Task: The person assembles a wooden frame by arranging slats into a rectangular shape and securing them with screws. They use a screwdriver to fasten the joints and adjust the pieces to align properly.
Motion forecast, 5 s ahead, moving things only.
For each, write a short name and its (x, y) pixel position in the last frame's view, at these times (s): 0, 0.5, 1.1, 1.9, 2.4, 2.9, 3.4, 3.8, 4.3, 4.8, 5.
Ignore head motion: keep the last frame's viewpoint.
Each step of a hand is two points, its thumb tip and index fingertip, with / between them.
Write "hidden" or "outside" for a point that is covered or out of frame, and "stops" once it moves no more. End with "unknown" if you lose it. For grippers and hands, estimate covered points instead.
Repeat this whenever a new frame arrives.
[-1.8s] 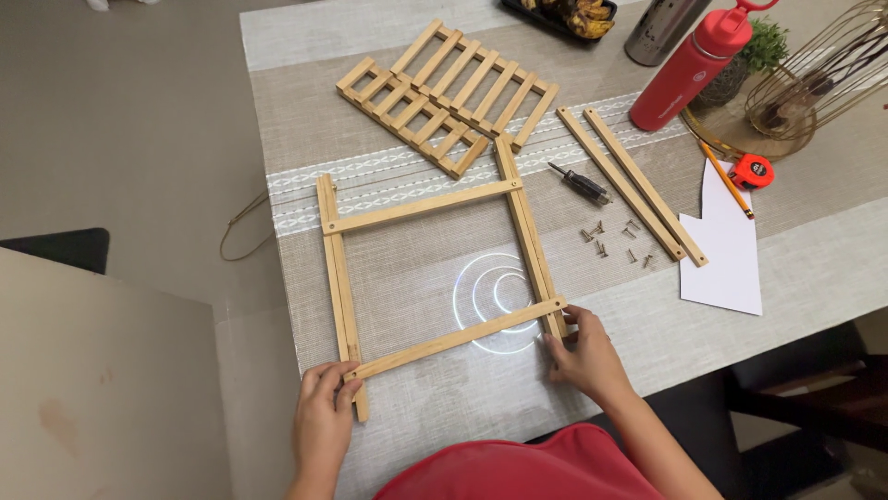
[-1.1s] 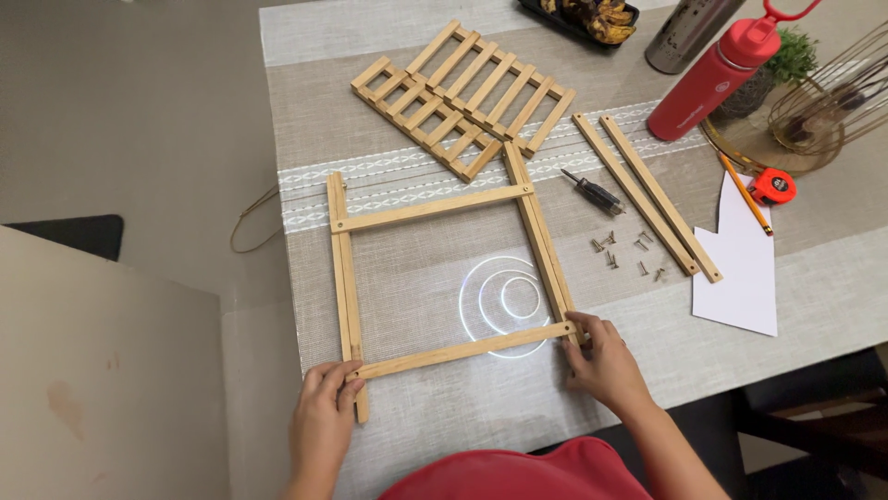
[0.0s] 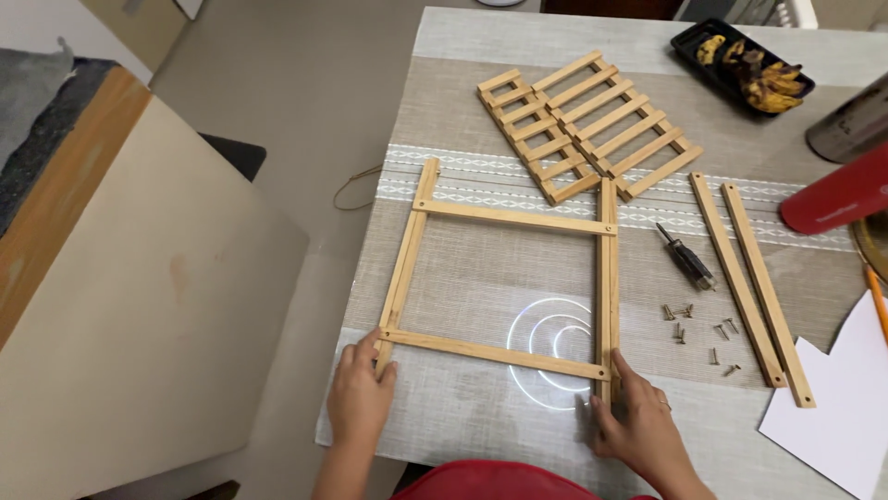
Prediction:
wooden slat with end holes: (494, 354) (495, 355) (494, 358) (485, 353) (480, 354) (475, 340) stops
small metal screw: (731, 369) (731, 369) (731, 369) (766, 367) (652, 375) hidden hidden hidden hidden hidden hidden
left hand: (395, 366)/(377, 329) (391, 369)/(383, 334) (392, 364)/(386, 328) (393, 355)/(379, 321) (530, 384)/(543, 355) (545, 365)/(569, 357) (535, 360)/(569, 352) (538, 357)/(571, 349) (535, 355)/(572, 353) stops
right hand: (592, 405)/(618, 351) (598, 407)/(629, 362) (615, 394)/(618, 373) (755, 378)/(775, 367) (654, 385)/(657, 380) (620, 378)/(620, 368) (614, 379)/(612, 364) (618, 375)/(617, 357) (616, 377)/(614, 361) (618, 382)/(613, 362) (618, 384)/(611, 363)

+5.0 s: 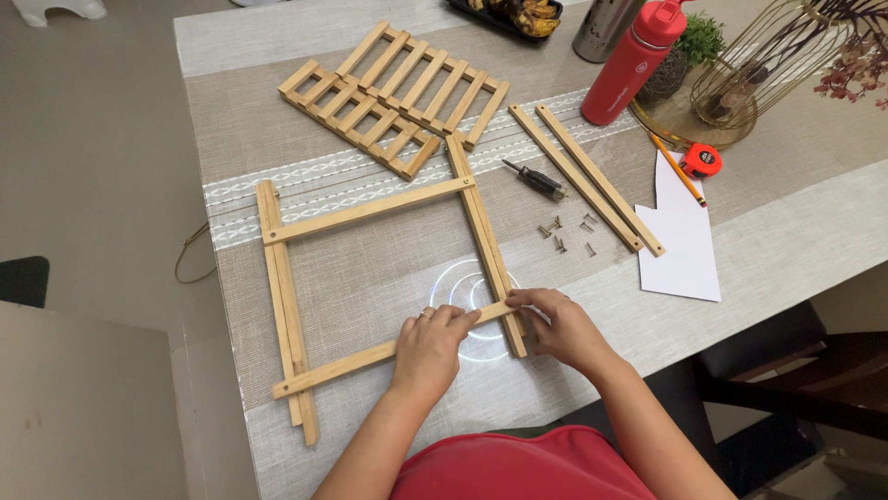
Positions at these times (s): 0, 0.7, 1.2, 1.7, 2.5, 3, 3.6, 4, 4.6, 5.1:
black-handled screwdriver: (537, 181) (537, 181) (537, 181) (531, 179) (583, 303) (573, 303) (570, 301) (573, 296) (574, 300) (551, 305)
left hand: (448, 333)/(475, 315) (513, 320)/(507, 306) (516, 311)/(507, 309) (513, 313)/(510, 307) (521, 318)/(518, 311) stops
right hand: (522, 316)/(510, 302) (521, 319)/(517, 306) (542, 245)/(535, 238) (540, 197)/(539, 172) (578, 320)/(590, 303) (566, 323)/(583, 305) (566, 320)/(582, 304) (584, 311)/(584, 298) (583, 307)/(597, 283) (558, 325)/(559, 287)

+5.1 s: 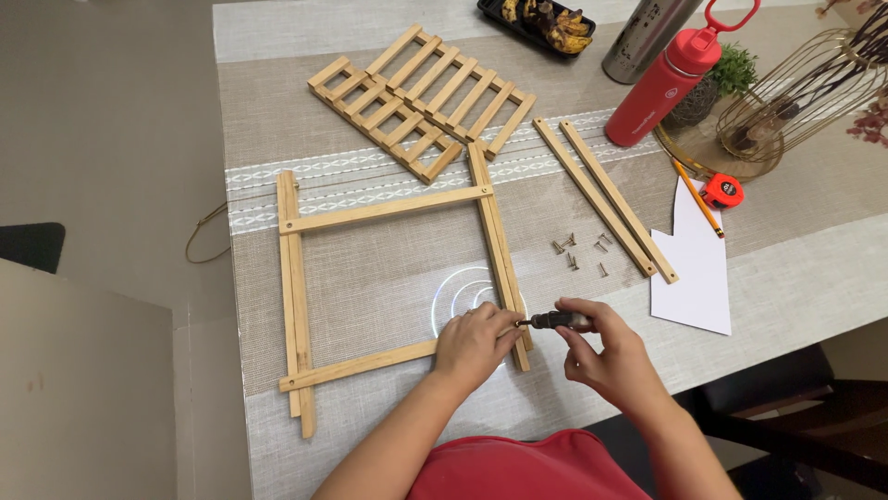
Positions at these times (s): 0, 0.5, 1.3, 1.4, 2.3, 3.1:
right hand: (560, 340)/(564, 302) (544, 321)/(555, 298) (544, 310)/(550, 297) (540, 314)/(545, 303) (542, 327)/(544, 306) (555, 320)/(537, 296)

